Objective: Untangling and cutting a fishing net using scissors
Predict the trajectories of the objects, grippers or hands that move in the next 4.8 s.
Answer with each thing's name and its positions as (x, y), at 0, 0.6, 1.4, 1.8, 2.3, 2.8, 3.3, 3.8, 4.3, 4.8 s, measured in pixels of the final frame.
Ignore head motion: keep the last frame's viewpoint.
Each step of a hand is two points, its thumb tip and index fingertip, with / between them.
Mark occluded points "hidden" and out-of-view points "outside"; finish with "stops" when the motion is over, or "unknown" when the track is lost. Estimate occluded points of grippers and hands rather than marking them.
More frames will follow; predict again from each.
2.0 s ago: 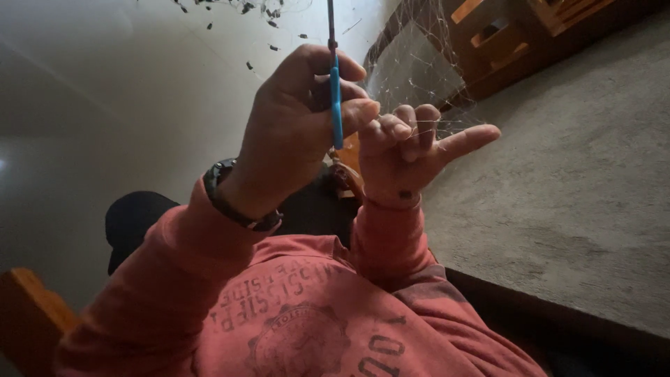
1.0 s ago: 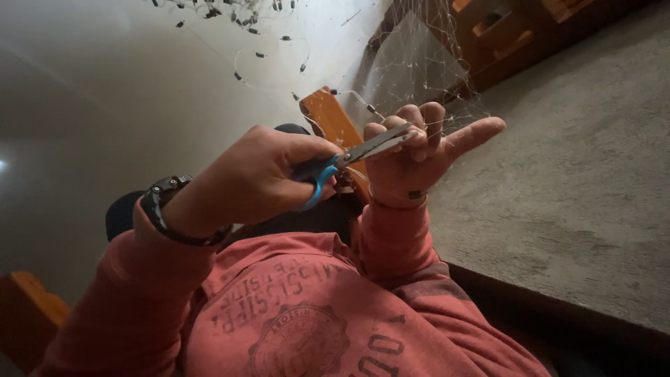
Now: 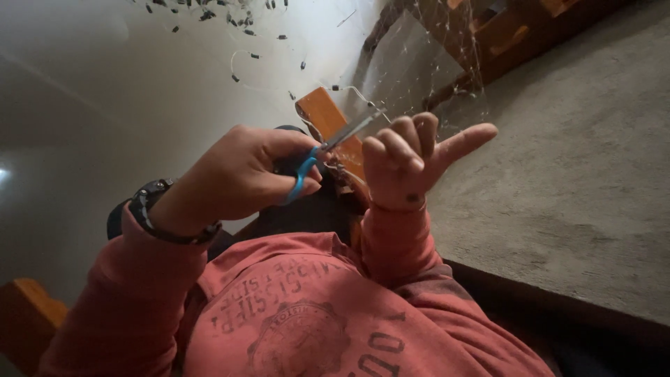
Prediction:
blue-handled scissors: (320, 150) (322, 143) (331, 139) (333, 139) (334, 137) (336, 140) (338, 147) (340, 152) (343, 154) (338, 157)
fishing net with weights: (417, 79) (410, 102) (413, 106) (414, 109) (416, 109) (417, 107) (413, 105) (415, 110) (413, 113) (413, 116)
left hand: (317, 188)/(326, 175) (324, 187)/(332, 161) (324, 179)/(333, 157) (325, 179)/(338, 153) (327, 177)/(339, 150) (329, 179)/(338, 158) (329, 183)/(341, 163) (330, 180)/(347, 161) (331, 175)/(351, 165) (313, 180)/(343, 174)
right hand: (493, 134)/(427, 158) (464, 145)/(410, 184) (469, 157)/(411, 202) (476, 164)/(416, 206) (481, 165)/(419, 208) (478, 158)/(420, 202) (475, 153)/(414, 197) (475, 158)/(406, 201) (476, 162)/(406, 202) (476, 173)/(402, 209)

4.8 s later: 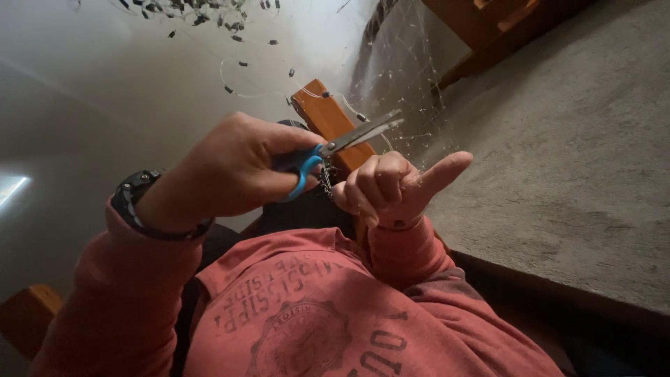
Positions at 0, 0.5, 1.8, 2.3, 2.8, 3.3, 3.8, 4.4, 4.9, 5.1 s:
blue-handled scissors: (325, 151) (324, 154) (252, 182) (163, 196) (139, 224) (106, 250) (91, 263) (63, 272) (113, 293) (128, 313)
fishing net with weights: (402, 103) (401, 102) (313, 157) (273, 174) (272, 190) (255, 194) (256, 192) (244, 193) (238, 209) (218, 218)
left hand: (301, 176)/(331, 168) (307, 176)/(324, 175) (288, 199)/(266, 186) (217, 229)/(202, 211) (184, 251)/(176, 237) (158, 273)/(151, 256) (141, 284)/(138, 263) (115, 300)/(112, 274) (147, 351)/(156, 303) (155, 371)/(171, 327)
right hand: (472, 160)/(396, 201) (467, 156)/(394, 201) (333, 157)/(275, 212) (330, 144)/(311, 159) (321, 171)/(310, 170) (314, 190)/(299, 182) (310, 170)/(310, 164) (296, 203)/(274, 218) (271, 216)/(248, 182) (201, 144)/(187, 109)

